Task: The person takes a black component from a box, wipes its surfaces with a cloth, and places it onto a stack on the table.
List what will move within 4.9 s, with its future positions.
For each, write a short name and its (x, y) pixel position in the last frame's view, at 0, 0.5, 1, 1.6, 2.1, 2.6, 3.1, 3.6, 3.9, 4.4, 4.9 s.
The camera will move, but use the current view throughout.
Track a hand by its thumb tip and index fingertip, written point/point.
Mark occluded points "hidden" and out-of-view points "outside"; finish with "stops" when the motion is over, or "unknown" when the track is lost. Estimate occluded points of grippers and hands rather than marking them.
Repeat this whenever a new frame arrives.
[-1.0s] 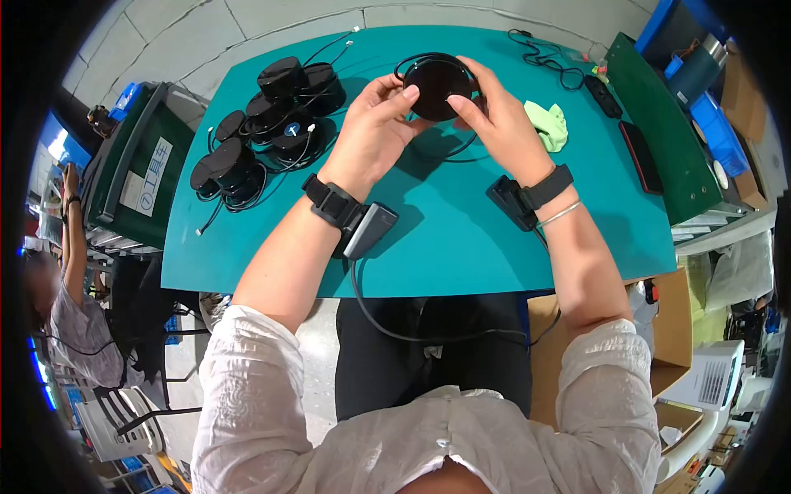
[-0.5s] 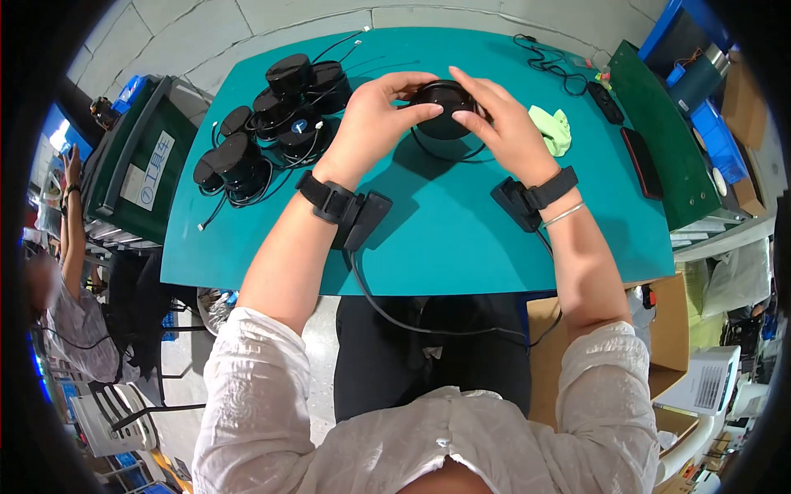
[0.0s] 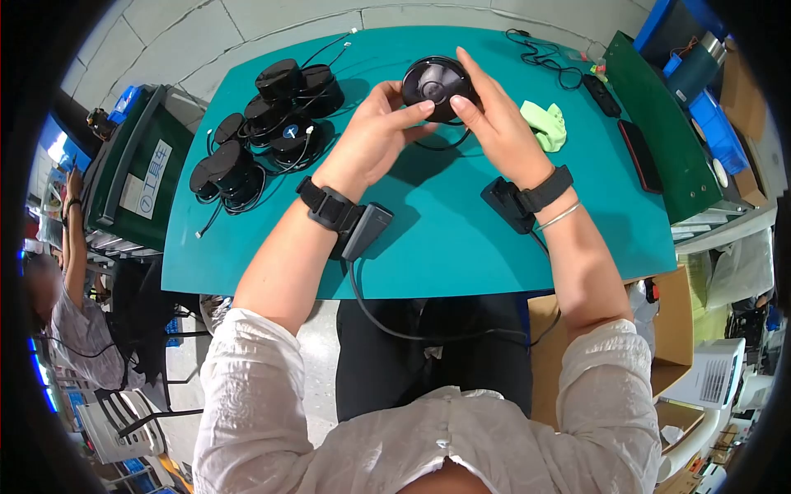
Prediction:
round black component with cable: (436, 88) (421, 91) (431, 128) (431, 93) (414, 102) (440, 123) (440, 124) (419, 97) (415, 96) (444, 91) (454, 95)
left hand: (427, 98)/(424, 86) (401, 83)/(411, 84) (429, 106)/(425, 85) (407, 86)/(409, 71) (397, 78)/(418, 92) (420, 93)/(443, 110) (420, 94)/(440, 106) (397, 78)/(414, 69) (394, 78)/(412, 60) (407, 79)/(430, 74) (430, 102)/(431, 60)
right hand: (459, 98)/(464, 56) (446, 108)/(446, 59) (444, 133)/(425, 83) (436, 120)/(450, 64) (450, 111)/(441, 69) (476, 81)/(467, 76) (476, 85)/(468, 83) (450, 110)/(437, 73) (452, 116)/(436, 79) (451, 105)/(454, 83) (475, 130)/(448, 65)

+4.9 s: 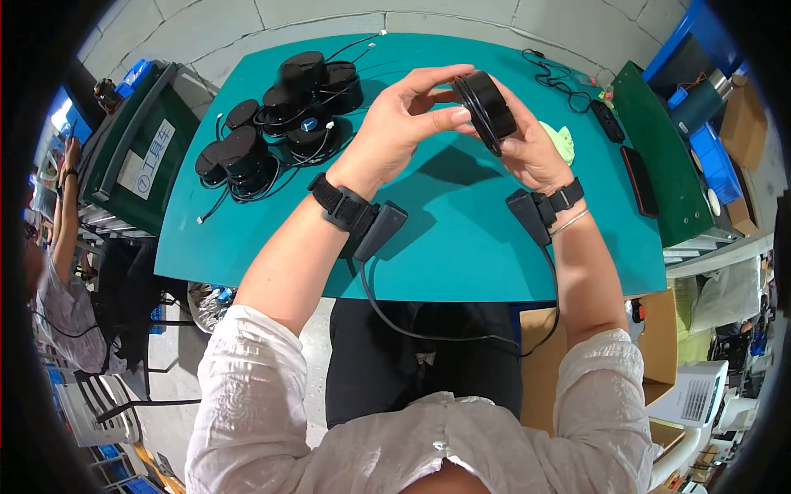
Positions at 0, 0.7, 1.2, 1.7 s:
round black component with cable: (486, 110) (451, 112) (455, 104) (463, 134)
left hand: (467, 114)/(467, 73) (449, 112)/(442, 88) (455, 120)/(444, 85) (438, 103)/(448, 110)
right hand: (503, 146)/(479, 79) (474, 143)/(463, 88) (478, 121)/(479, 80) (478, 115)/(463, 106)

